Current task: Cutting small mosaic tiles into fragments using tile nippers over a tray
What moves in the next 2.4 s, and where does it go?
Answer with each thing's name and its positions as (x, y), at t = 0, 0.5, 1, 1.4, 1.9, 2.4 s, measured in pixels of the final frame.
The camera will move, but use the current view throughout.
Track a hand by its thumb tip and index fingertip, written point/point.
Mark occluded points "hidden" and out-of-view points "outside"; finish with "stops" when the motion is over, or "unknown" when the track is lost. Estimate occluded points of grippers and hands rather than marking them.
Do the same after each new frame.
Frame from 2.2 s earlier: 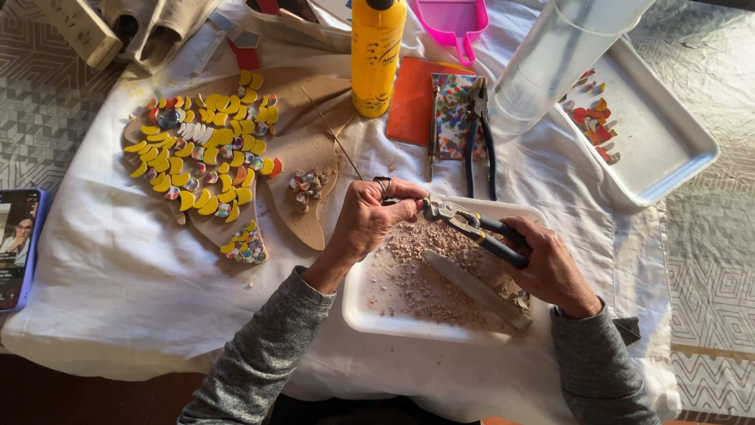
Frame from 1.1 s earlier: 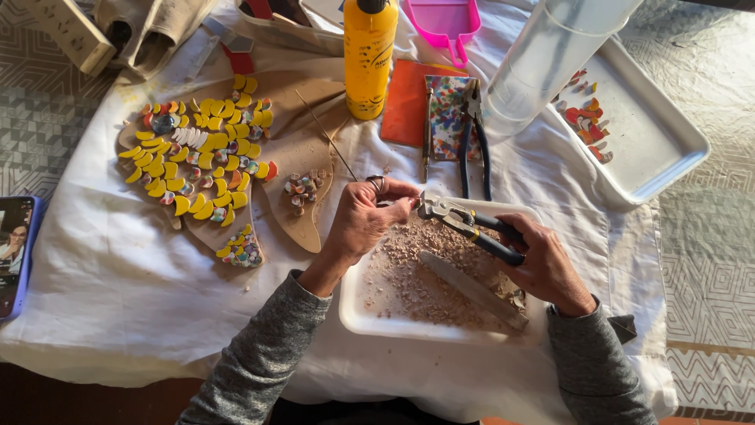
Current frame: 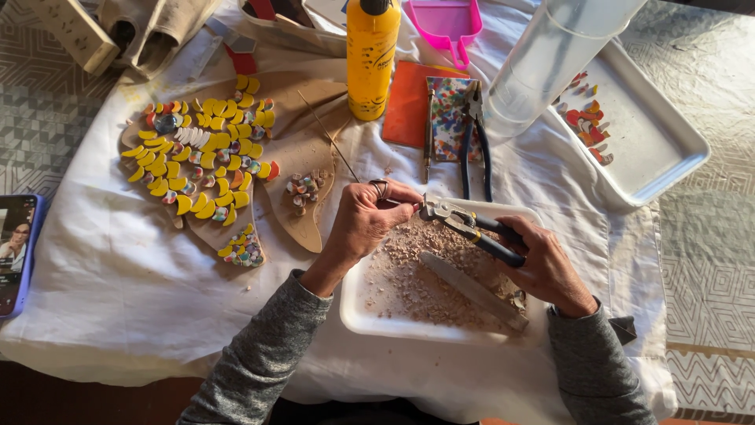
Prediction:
tile nippers with black and yellow handles: (472, 226) (476, 223) (477, 218) (471, 223) (478, 214) (484, 210)
small patterned mosaic tile piece: (421, 205) (420, 204) (416, 195) (416, 199) (415, 194) (409, 189)
left hand: (417, 209)/(421, 199) (417, 205)/(424, 195) (413, 196)/(416, 184) (411, 201)/(414, 188) (420, 194)/(414, 186) (400, 186)/(405, 169)
right hand: (497, 261)/(494, 220) (492, 259)/(496, 227) (488, 257)/(498, 224) (487, 261)/(495, 223) (489, 255)/(497, 219) (492, 244)/(504, 218)

